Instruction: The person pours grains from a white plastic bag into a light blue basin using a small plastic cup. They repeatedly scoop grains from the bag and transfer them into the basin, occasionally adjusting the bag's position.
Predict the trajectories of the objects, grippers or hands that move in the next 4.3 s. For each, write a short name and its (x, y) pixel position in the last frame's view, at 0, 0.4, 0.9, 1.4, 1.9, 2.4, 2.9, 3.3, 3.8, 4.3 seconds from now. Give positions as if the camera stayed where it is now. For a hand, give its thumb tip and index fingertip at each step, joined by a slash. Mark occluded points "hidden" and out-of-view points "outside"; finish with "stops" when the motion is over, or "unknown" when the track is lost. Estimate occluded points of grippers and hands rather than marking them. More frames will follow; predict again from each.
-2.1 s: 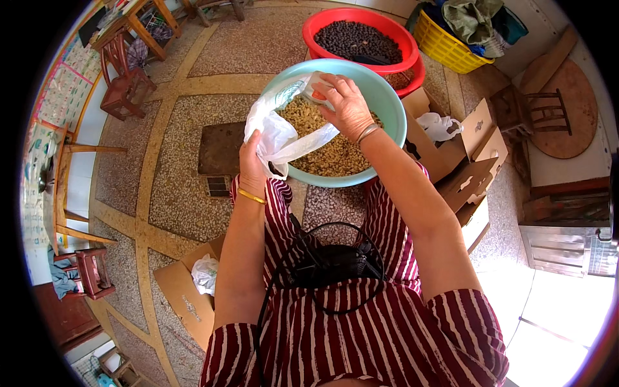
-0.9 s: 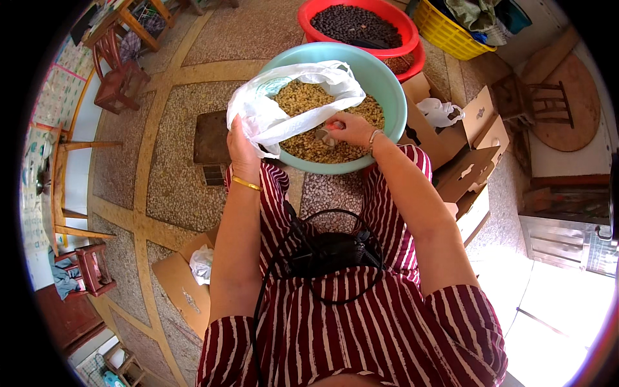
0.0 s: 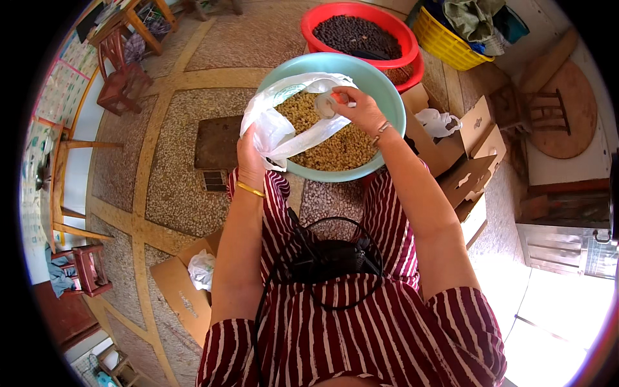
small clear plastic cup with orange label: (330, 104) (318, 88) (340, 125) (331, 142) (339, 143) (344, 134) (329, 107) (318, 91) (345, 122) (333, 135)
right hand: (333, 106)/(336, 92) (326, 104)/(317, 82) (343, 128)/(345, 115) (334, 146)/(334, 136) (345, 135)/(340, 132) (354, 124)/(345, 123) (332, 109)/(335, 96) (325, 108)/(316, 85) (348, 123)/(351, 112) (333, 139)/(337, 131)

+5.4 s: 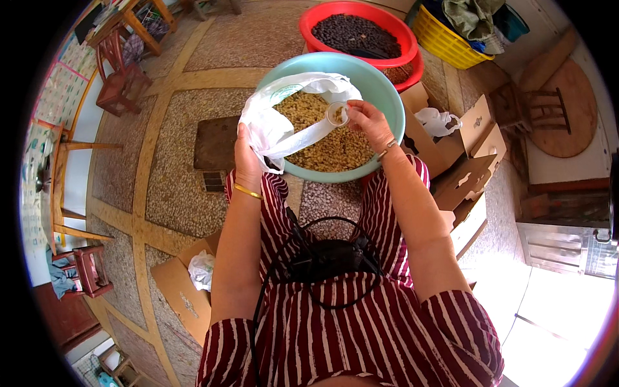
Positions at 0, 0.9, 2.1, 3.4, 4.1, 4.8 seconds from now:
small clear plastic cup with orange label: (339, 114) (338, 101) (334, 143) (337, 104) (329, 143) (336, 133)
right hand: (349, 112)/(348, 103) (341, 111)/(348, 92) (341, 131)/(332, 132) (341, 114)/(346, 97) (328, 149)/(328, 136) (346, 122)/(337, 120)

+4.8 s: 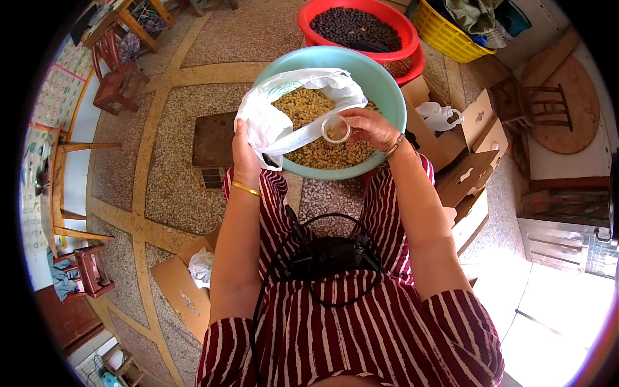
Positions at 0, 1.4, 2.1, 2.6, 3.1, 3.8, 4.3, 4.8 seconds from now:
small clear plastic cup with orange label: (337, 129) (336, 141) (334, 141) (338, 136) (329, 143) (319, 94) (352, 97) (345, 138)
right hand: (347, 117)/(337, 116) (335, 143)/(336, 132) (338, 137)/(336, 130) (340, 134)/(341, 125) (334, 135)/(333, 133) (323, 99)/(322, 84) (355, 102)/(363, 86) (348, 132)/(355, 126)

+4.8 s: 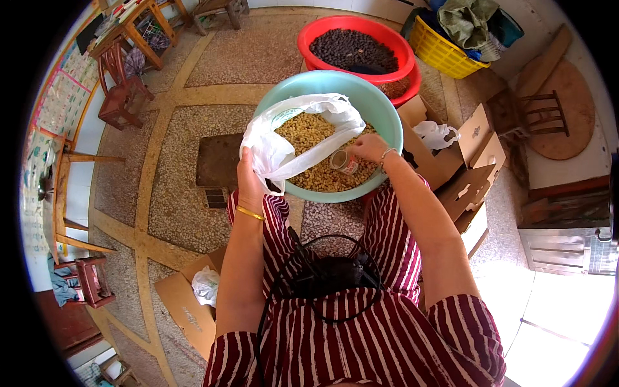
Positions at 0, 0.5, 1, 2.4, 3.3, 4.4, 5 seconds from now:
white plastic bag: (277, 143) (276, 144) (276, 111) (286, 96) (272, 137) stops
small clear plastic cup with orange label: (344, 162) (340, 155) (340, 155) (340, 155) (336, 153) (335, 150) (350, 128)
left hand: (243, 147)/(259, 138) (248, 149)/(255, 141) (228, 121)/(237, 112) (232, 102)/(237, 93) (253, 157)/(255, 144) (252, 158)/(259, 147) (259, 157)/(265, 147)
right hand: (347, 154)/(354, 149) (347, 106)/(347, 112) (364, 88)/(356, 87) (367, 72)/(365, 61) (335, 156)/(339, 155) (335, 147)/(337, 140) (359, 116)/(352, 120)

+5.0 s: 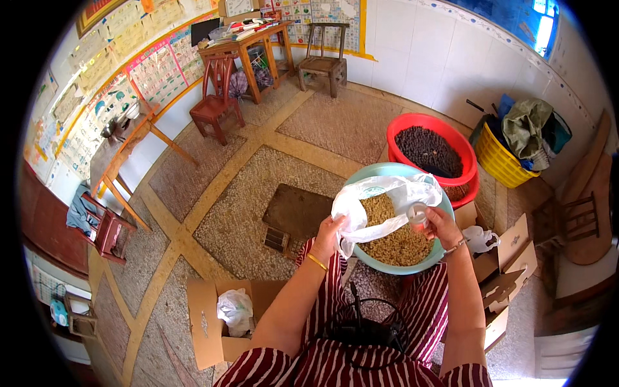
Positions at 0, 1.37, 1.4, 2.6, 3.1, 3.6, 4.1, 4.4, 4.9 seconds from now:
small clear plastic cup with orange label: (419, 217) (412, 220) (408, 225) (397, 238) (411, 232) (399, 195) (402, 190) (406, 225) (394, 232)
right hand: (427, 209)/(420, 211) (418, 221)/(418, 212) (414, 226)/(415, 217) (395, 236)/(398, 232) (419, 222)/(414, 230) (396, 204)/(407, 184) (401, 206)/(415, 182) (410, 228)/(413, 218) (392, 239)/(398, 227)

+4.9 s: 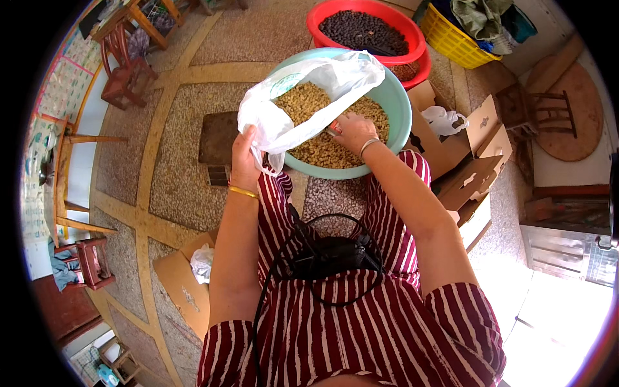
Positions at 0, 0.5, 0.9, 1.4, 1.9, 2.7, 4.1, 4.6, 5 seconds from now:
small clear plastic cup with orange label: (334, 128) (334, 133) (345, 132) (323, 91) (337, 94) (333, 132) (338, 131) (339, 135) (332, 99)
left hand: (250, 126)/(261, 115) (251, 126)/(262, 114) (253, 126)/(262, 115) (258, 129)/(265, 125) (260, 130)/(269, 121) (263, 128)/(271, 119) (255, 127)/(263, 115) stops
right hand: (336, 136)/(340, 120) (332, 141)/(338, 125) (350, 121)/(348, 126) (322, 102)/(326, 80) (341, 113)/(351, 83) (336, 144)/(338, 123) (333, 137)/(336, 125) (347, 125)/(342, 128) (343, 97)/(343, 92)

